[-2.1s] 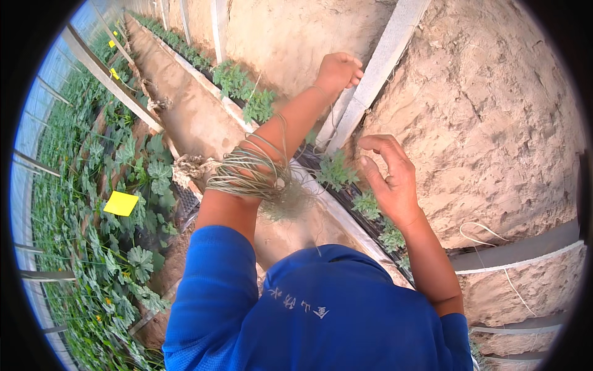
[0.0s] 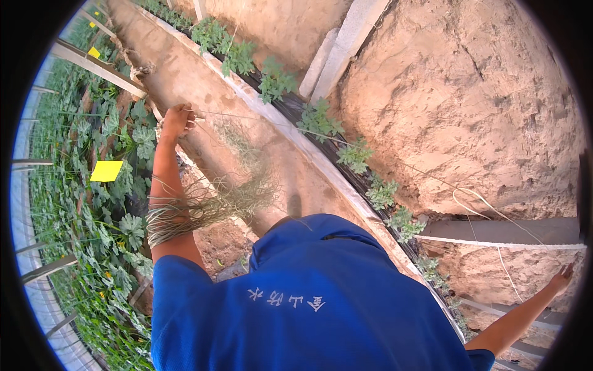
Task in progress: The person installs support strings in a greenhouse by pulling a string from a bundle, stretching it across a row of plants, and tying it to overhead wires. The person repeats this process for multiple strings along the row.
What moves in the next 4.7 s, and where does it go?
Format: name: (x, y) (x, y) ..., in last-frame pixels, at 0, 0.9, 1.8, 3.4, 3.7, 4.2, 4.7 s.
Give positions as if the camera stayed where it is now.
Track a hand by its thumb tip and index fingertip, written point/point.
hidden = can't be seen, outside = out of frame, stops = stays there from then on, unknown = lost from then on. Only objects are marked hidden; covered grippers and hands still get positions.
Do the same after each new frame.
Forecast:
bundle of green strings: (199, 211) (203, 250) (290, 241) (460, 185) (345, 135) hidden hidden
thin green string: (371, 150) (327, 141) (410, 246) (432, 147) (450, 125) (526, 89) (560, 135)
left hand: (189, 104)/(193, 112) (182, 25)/(192, 9) (332, 190)/(340, 175) (507, 40)/(499, 35) (427, 11)/(435, 7) unknown

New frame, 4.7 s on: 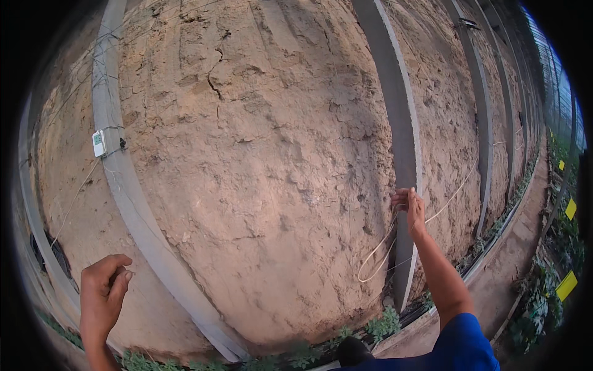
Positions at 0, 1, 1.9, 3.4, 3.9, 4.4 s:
bundle of green strings: hidden outside (166, 272) (325, 234) (397, 281) (376, 115)
thin green string: (269, 243) (340, 283) (316, 58) hidden hidden (378, 87)
left hand: (127, 279)/(125, 268) (207, 324)/(210, 311) (249, 46)/(243, 44) (336, 236)/(324, 237) (362, 295)/(346, 297) (309, 47)/(291, 44)
right hand: (414, 188)/(398, 193) (442, 214)/(435, 218) (380, 88)/(381, 85) unknown

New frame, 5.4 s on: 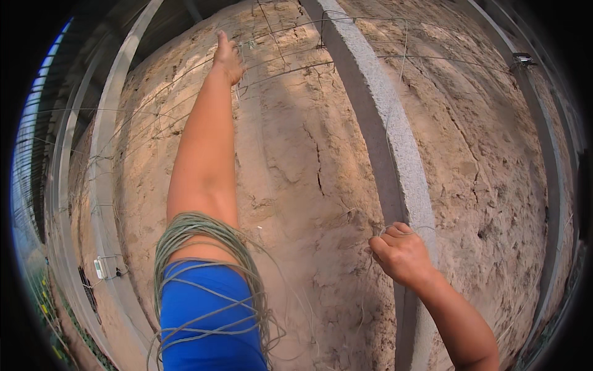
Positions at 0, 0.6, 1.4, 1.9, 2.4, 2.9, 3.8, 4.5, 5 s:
bundle of green strings: (218, 237) (232, 223) (162, 269) (160, 248) (178, 241) (131, 312) (117, 324) (112, 328) hidden
thin green string: (371, 264) (371, 265) (391, 260) (390, 257) (385, 259) (395, 249) (163, 276) (188, 237) (195, 224)
left hand: (223, 32)/(235, 45) (260, 19)/(263, 31) (135, 100)/(152, 99) (153, 78)/(161, 83) (183, 51)/(198, 60) (174, 178)/(182, 167) (113, 233)/(105, 218) (112, 228)/(106, 214) (112, 227)/(106, 214)
right hand: (378, 247)/(383, 248) (379, 250)/(382, 250) (395, 236)/(396, 239) (395, 239)/(399, 245) (391, 242)/(398, 246) (397, 234)/(396, 230) (143, 209)/(145, 203) (122, 124)/(130, 119) (121, 118)/(129, 113)

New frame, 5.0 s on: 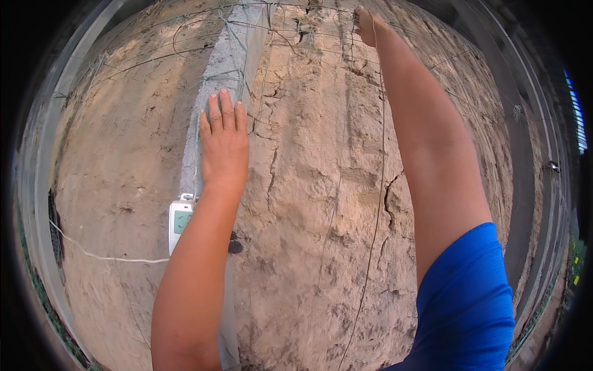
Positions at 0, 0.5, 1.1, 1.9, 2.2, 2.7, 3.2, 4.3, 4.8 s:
thin green string: (382, 190) (355, 189) (425, 185) (420, 185) (423, 178) (407, 178) (427, 193) (463, 209) (460, 360)
left hand: (232, 136)/(238, 103) (231, 134)/(235, 103) (226, 138)/(233, 104) (229, 136)/(234, 104) (224, 138)/(235, 102) (224, 139)/(236, 102) (226, 134)/(232, 103) (464, 252)/(452, 237) (476, 346)/(470, 338)
right hand: (354, 5)/(354, 9) (361, 12)/(369, 20) (399, 17)/(400, 18) (399, 26)/(401, 27) (405, 28)/(406, 27) (398, 33)/(400, 31) (437, 61)/(432, 59) (482, 184)/(477, 183) (479, 333)/(474, 337)

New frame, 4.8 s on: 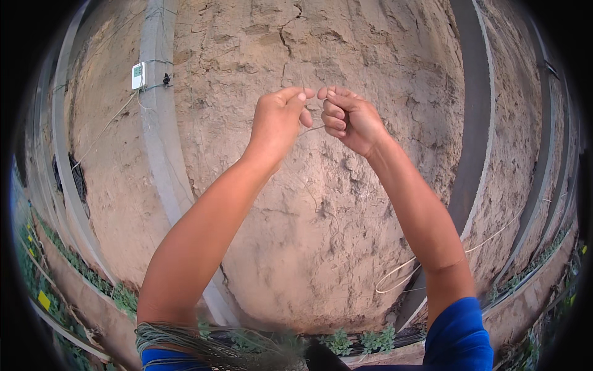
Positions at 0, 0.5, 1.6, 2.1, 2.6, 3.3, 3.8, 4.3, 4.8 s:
bundle of green strings: (199, 343) outside (195, 357) (195, 348) (196, 349) (196, 358) (214, 361) (215, 364) hidden
thin green string: (315, 128) (283, 148) (273, 143) (304, 142) (305, 74) (299, 81) (294, 152) (291, 178) (290, 276)
left hand: (305, 91)/(311, 93) (288, 99)/(289, 111) (244, 85)/(256, 85) (291, 80)/(295, 74) (295, 61)/(291, 64) (296, 70)/(295, 78) (275, 133)/(278, 134) (292, 157)/(292, 162) (277, 272)/(283, 262)
right hand: (330, 91)/(322, 95) (284, 125)/(275, 136) (270, 83)/(264, 86) (289, 90)/(292, 94) (309, 72)/(314, 70) (300, 81)/(308, 80) (297, 172)/(304, 176) (293, 188)/(294, 190) (299, 295)/(292, 294)

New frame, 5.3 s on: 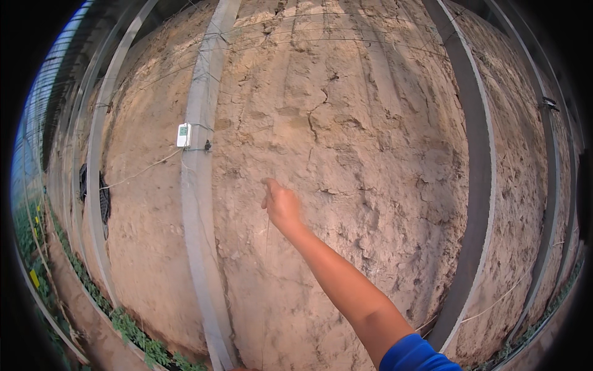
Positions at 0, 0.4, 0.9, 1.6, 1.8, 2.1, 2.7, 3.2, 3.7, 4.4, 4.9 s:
thin green string: (267, 241) (255, 251) (234, 250) (245, 302) (279, 330) outside outside outside outside hidden hidden
right hand: (266, 191)/(264, 183) (258, 234)/(255, 230) (239, 244)/(238, 244) (250, 289)/(245, 285) (289, 280)/(285, 278) (314, 325)/(312, 328) outside outside outside unknown

